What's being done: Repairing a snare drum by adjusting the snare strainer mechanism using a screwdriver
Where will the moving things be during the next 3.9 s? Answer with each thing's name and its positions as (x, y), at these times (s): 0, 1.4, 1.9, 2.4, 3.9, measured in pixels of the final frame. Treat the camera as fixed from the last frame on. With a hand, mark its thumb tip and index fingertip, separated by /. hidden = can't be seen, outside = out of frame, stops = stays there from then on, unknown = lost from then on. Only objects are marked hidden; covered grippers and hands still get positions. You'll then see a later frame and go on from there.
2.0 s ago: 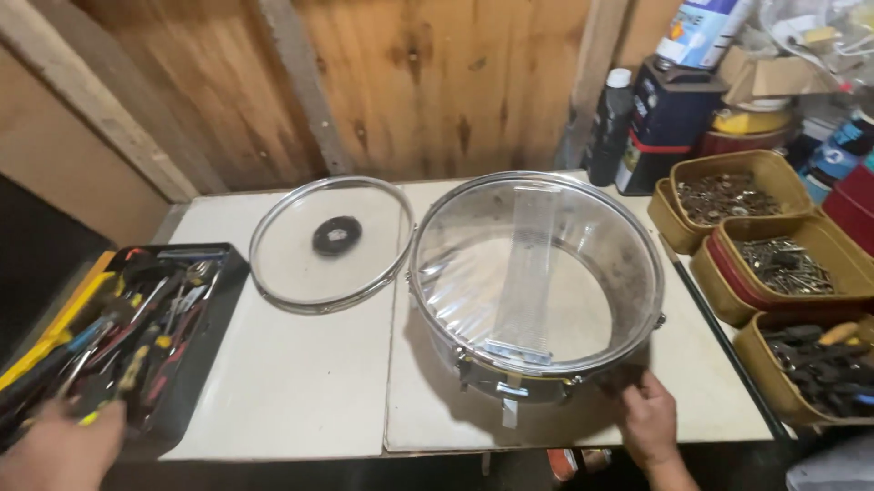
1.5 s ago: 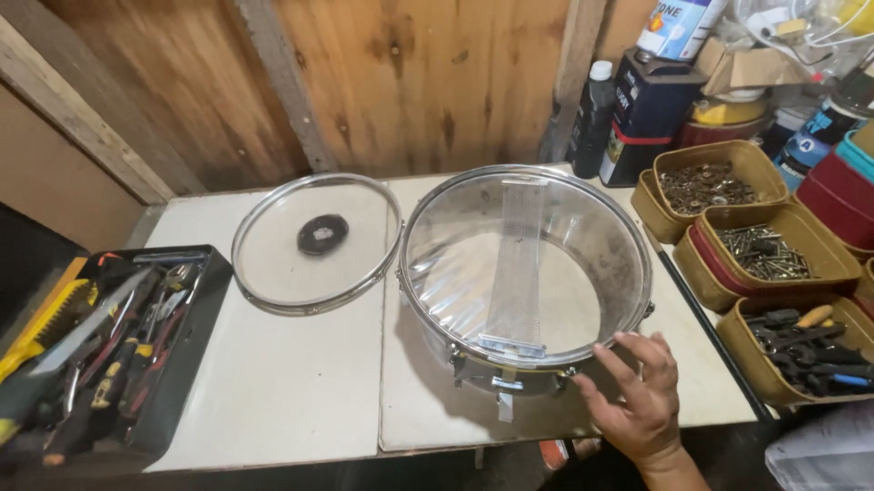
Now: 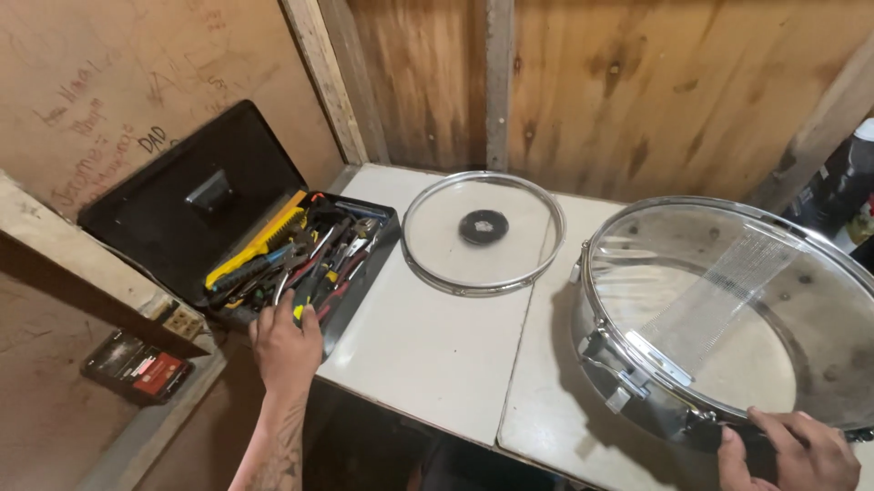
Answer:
green and yellow screwdriver: (314, 280) hidden hidden (341, 289) (341, 289)
right hand: (732, 425)/(756, 409) (719, 427)/(749, 405) (720, 433)/(751, 404) (700, 447)/(757, 420) (634, 450)/(641, 437)

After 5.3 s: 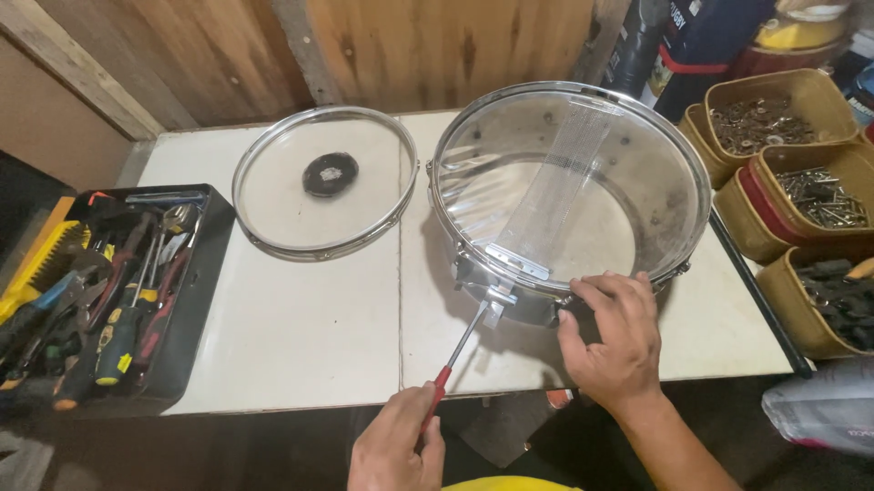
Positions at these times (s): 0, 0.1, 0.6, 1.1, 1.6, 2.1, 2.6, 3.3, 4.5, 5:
chrome snare drum: (569, 195) (569, 195) (569, 195) (569, 195) (569, 195) (569, 195) (569, 195) (569, 195) (578, 198) (597, 211)
red-handled screwdriver: (445, 374) (443, 372) (445, 376) (435, 381) (445, 381) (433, 380) (440, 377) (442, 373) (415, 375) (466, 382)
left hand: (435, 421)/(432, 386) (429, 416)/(431, 386) (434, 418)/(432, 382) (429, 428)/(421, 405) (424, 414)/(433, 399) (421, 429)/(420, 398) (423, 427)/(418, 393) (422, 421)/(421, 388) (405, 430)/(398, 404) (440, 443)/(427, 410)
right hand: (566, 312)/(576, 287) (566, 309)/(576, 287) (564, 295)/(572, 289) (567, 299)/(574, 286) (569, 300)/(576, 284) (568, 305)/(577, 281) (569, 305)/(577, 283) (570, 306)/(577, 283) (494, 319)/(506, 355) (546, 306)/(559, 359)

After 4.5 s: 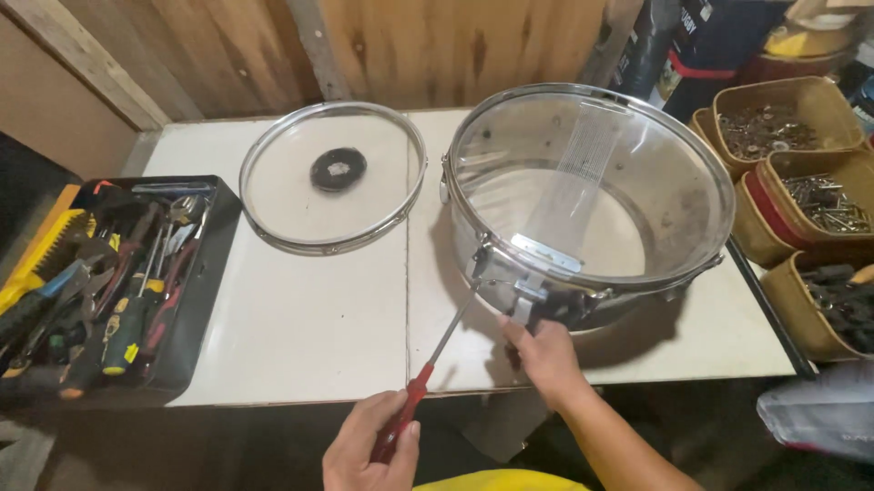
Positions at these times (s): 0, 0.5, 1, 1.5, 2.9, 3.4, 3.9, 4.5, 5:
chrome snare drum: (589, 199) (610, 212) (614, 212) (599, 224) (590, 207) stops
red-handled screwdriver: (426, 371) (476, 379) (471, 378) (210, 335) (131, 285) stops
green and yellow screwdriver: (135, 304) (135, 304) (135, 304) (135, 304) (139, 308) (164, 350) (189, 394) (419, 398) (424, 411)
left hand: (415, 425)/(408, 399) (450, 439)/(437, 407) (443, 433)/(438, 405) (221, 362)/(212, 337) (136, 353)/(105, 367) unknown
right hand: (501, 318)/(513, 353) (556, 305)/(569, 357) (565, 307)/(584, 358) (524, 345)/(539, 398) (529, 348)/(557, 377) (536, 352)/(541, 329) (545, 339)/(540, 332) (537, 328)/(536, 313) (532, 322)/(532, 319)

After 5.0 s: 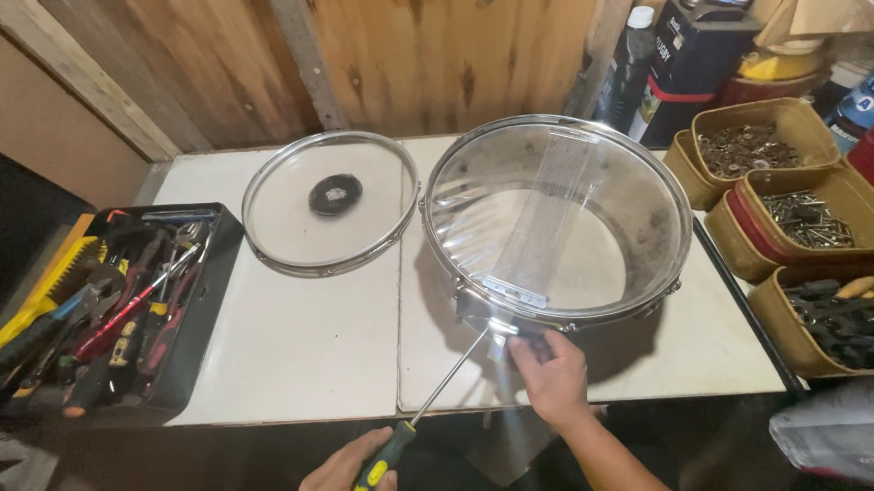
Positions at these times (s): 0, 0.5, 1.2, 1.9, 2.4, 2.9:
left hand: (403, 472)/(392, 436) (402, 471)/(391, 433) (412, 477)/(409, 445) (408, 440)/(404, 488) (410, 461)/(408, 445) (397, 477)/(389, 431)
right hand: (513, 340)/(514, 337) (516, 347)/(512, 343) (510, 360)/(515, 332) (516, 366)/(529, 363) (517, 365)/(517, 339) (520, 360)/(536, 360)

